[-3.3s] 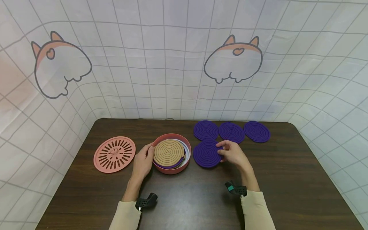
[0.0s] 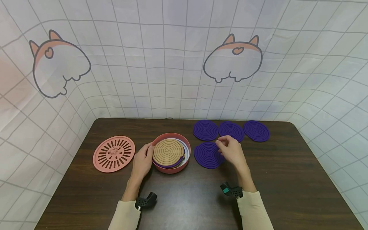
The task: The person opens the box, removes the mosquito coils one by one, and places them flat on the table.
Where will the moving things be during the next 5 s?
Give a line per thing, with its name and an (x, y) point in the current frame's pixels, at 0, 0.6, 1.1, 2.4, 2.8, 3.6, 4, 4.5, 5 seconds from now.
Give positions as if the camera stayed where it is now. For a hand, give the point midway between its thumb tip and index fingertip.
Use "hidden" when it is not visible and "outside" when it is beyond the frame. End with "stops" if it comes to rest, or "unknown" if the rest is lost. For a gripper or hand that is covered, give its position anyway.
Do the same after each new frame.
right hand: (215, 140) (210, 139) (207, 139) (199, 140) (197, 141) (195, 141) (189, 143) (184, 144) (181, 144)

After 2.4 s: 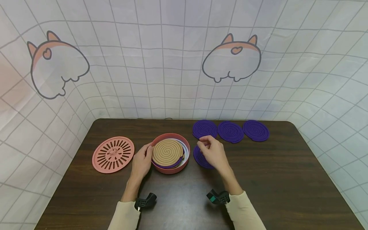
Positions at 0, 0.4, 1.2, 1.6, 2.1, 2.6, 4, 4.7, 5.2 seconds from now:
right hand: (198, 140) (197, 141) (194, 141) (188, 143) (183, 144) (180, 145) (177, 144) (175, 145) (174, 145)

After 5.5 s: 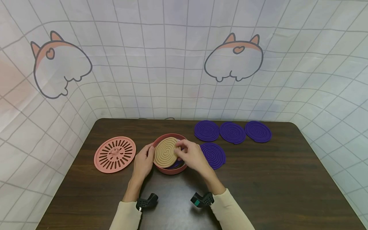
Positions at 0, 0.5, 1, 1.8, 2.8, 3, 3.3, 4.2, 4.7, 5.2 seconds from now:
tan mosquito coil: (167, 152) (166, 152) (166, 151) (167, 150) (168, 152) (169, 151) (170, 149) (174, 148) (179, 145) (190, 143)
right hand: (174, 147) (174, 148) (175, 147) (176, 146) (177, 146) (177, 146) (179, 144) (184, 141) (190, 139) (201, 137)

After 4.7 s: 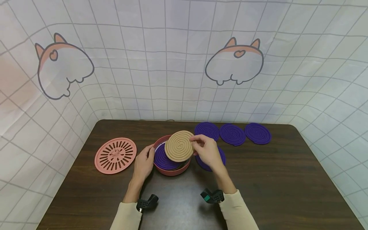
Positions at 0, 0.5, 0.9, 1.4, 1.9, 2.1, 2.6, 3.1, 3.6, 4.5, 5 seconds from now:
tan mosquito coil: (179, 146) (191, 145) (201, 144) (211, 145) (219, 143) (224, 144) (233, 146) (239, 149) (241, 152) (240, 156) (240, 156)
right hand: (190, 140) (201, 139) (211, 139) (221, 141) (229, 140) (234, 140) (243, 142) (248, 145) (250, 147) (249, 154) (250, 155)

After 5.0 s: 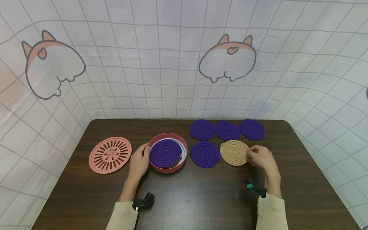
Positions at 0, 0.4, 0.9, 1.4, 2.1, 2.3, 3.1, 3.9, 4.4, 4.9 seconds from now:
right hand: (245, 151) (247, 151) (246, 153) (246, 153) (246, 155) (247, 155) (247, 150) (239, 141) (234, 139) (232, 139)

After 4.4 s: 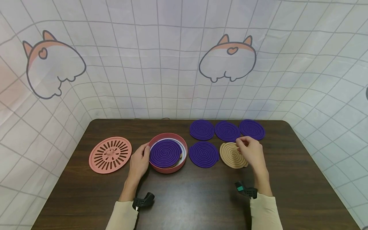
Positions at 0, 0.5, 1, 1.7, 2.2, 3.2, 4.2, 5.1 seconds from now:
right hand: (234, 139) (232, 139) (231, 140) (230, 140) (230, 140) (228, 140) (218, 138) (184, 139)

